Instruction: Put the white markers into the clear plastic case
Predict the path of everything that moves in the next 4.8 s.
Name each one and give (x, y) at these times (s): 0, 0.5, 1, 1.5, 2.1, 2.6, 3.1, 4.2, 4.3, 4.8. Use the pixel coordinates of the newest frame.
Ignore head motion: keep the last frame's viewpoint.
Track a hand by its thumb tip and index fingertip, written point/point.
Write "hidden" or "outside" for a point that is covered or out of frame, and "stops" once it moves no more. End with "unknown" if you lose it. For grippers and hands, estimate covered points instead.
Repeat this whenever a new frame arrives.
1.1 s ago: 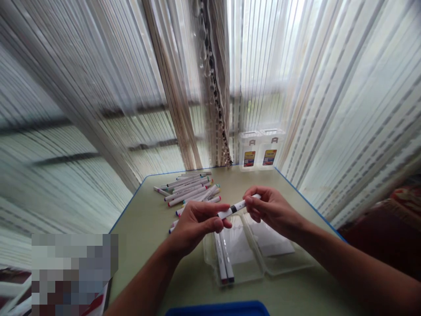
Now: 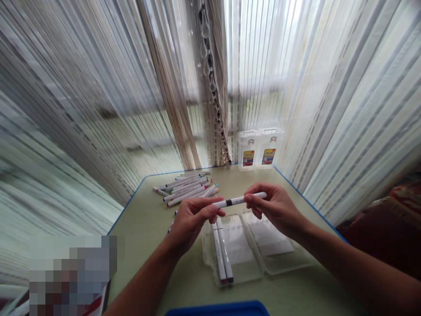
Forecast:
white marker with dark band: (239, 200) (239, 199) (239, 201) (236, 207) (236, 218) (235, 213) (223, 204) (222, 200) (223, 200) (228, 196)
left hand: (219, 208)/(223, 200) (222, 210)/(224, 200) (221, 207)/(223, 201) (227, 211)/(226, 207) (234, 218)/(237, 218) (229, 213)/(233, 210) (215, 201)/(219, 202) (210, 196)/(212, 197) (210, 196)/(212, 196) (218, 200)/(219, 197)
right hand: (245, 199)/(246, 199) (244, 195)/(246, 198) (243, 200)/(246, 202) (240, 207)/(242, 208) (232, 227)/(236, 221) (234, 219)/(235, 216) (241, 205)/(232, 201) (244, 205)/(233, 197) (243, 209)/(233, 197) (246, 196)/(240, 192)

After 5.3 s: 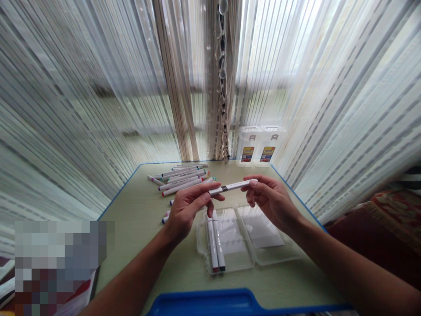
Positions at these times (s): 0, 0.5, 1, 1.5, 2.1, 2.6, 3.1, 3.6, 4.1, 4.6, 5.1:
white marker with dark band: (232, 186) (234, 187) (230, 195) (232, 206) (226, 195) (224, 190) (229, 187) (231, 188) (230, 188) (227, 192) (233, 205)
left hand: (210, 196)/(219, 184) (214, 199)/(222, 188) (219, 197)/(221, 193) (230, 215)/(226, 209) (221, 199)/(220, 195) (212, 190)/(216, 189) (209, 193)/(220, 185) (213, 196)/(220, 185) (211, 192)/(218, 187) (217, 195)/(218, 193) (229, 209)/(228, 207)
right hand: (250, 182)/(246, 180) (250, 183)/(246, 181) (242, 195)/(240, 194) (231, 213)/(233, 207) (241, 197)/(234, 191) (249, 187)/(239, 184) (252, 178)/(244, 179) (248, 180)/(243, 182) (251, 180)/(245, 183) (247, 187)/(245, 191) (233, 212)/(233, 205)

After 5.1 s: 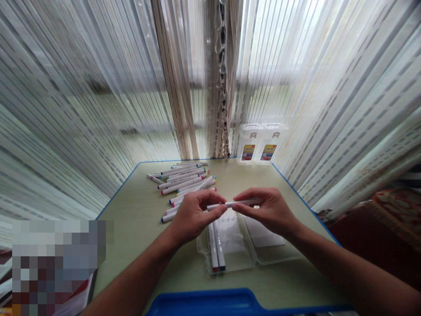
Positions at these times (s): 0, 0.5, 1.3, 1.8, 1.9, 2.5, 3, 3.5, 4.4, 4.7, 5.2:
white marker with dark band: (233, 205) (234, 207) (223, 196) (222, 192) (223, 190) (229, 187) (227, 192) (229, 204) (230, 204) (227, 199) (223, 195)
left hand: (229, 208)/(228, 206) (231, 212)/(232, 207) (215, 191)/(219, 193) (210, 187)/(216, 190) (210, 186)/(217, 187) (213, 190)/(219, 185) (220, 197)/(216, 194) (227, 206)/(224, 206) (227, 209)/(225, 204) (224, 203)/(222, 198) (220, 198)/(219, 194)
right hand: (233, 211)/(233, 204) (232, 211)/(233, 209) (236, 207)/(230, 199) (244, 193)/(233, 190) (246, 186)/(235, 186) (249, 180)/(241, 183) (243, 189)/(239, 192) (232, 211)/(235, 206) (232, 211)/(232, 205) (235, 205)/(230, 197) (244, 195)/(233, 188)

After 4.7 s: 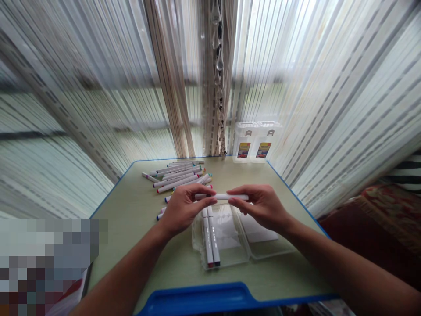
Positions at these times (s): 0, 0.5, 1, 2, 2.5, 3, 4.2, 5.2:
white marker with dark band: (222, 197) (218, 192) (223, 185) (226, 185) (223, 188) (225, 197) (222, 197) (218, 191)
left hand: (218, 200)/(217, 196) (215, 195)/(214, 191) (206, 186)/(213, 182) (207, 190)/(214, 182) (213, 192)/(213, 190) (220, 200)/(217, 198) (218, 196)/(220, 196) (207, 185)/(209, 189)
right hand: (230, 202)/(225, 194) (238, 192)/(227, 185) (245, 178)/(234, 179) (244, 177)/(237, 181) (243, 181)/(234, 182) (231, 199)/(224, 192) (231, 202)/(225, 199) (240, 193)/(227, 186)

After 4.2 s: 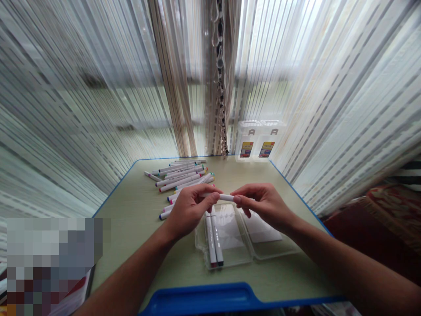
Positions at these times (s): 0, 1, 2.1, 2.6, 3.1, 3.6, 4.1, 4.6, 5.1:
white marker with dark band: (225, 197) (222, 190) (227, 185) (227, 188) (224, 193) (226, 203) (226, 204) (225, 196) (223, 191)
left hand: (221, 196)/(223, 196) (210, 184)/(212, 188) (207, 188)/(220, 181) (213, 191)/(218, 187) (219, 197)/(215, 196) (228, 207)/(223, 204) (229, 208)/(227, 204) (222, 198)/(223, 195) (218, 190)/(221, 193)
right hand: (234, 201)/(228, 198) (244, 192)/(231, 186) (246, 180)/(240, 179) (244, 183)/(241, 185) (238, 192)/(236, 190) (231, 209)/(232, 204) (229, 211)/(230, 207) (233, 204)/(226, 195) (243, 190)/(230, 186)

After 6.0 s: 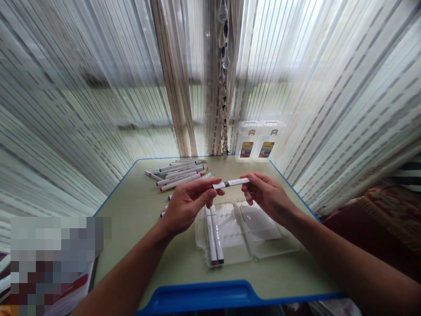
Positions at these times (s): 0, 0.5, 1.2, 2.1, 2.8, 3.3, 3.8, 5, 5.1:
white marker with dark band: (232, 183) (231, 185) (226, 187) (231, 205) (224, 191) (223, 188) (228, 183) (218, 188) (216, 186)
left hand: (218, 193)/(222, 179) (217, 195)/(221, 184) (217, 189)/(218, 188) (233, 210)/(231, 209) (220, 190)/(220, 196) (218, 187)/(220, 188) (209, 182)/(215, 179) (214, 186)/(210, 181) (209, 181)/(206, 178)
right hand: (248, 174)/(242, 179) (248, 175)/(242, 180) (244, 180)/(236, 183) (230, 213)/(231, 207) (247, 188)/(233, 184) (244, 185)/(236, 183) (247, 180)/(240, 180) (236, 194)/(226, 193) (238, 192)/(226, 190)

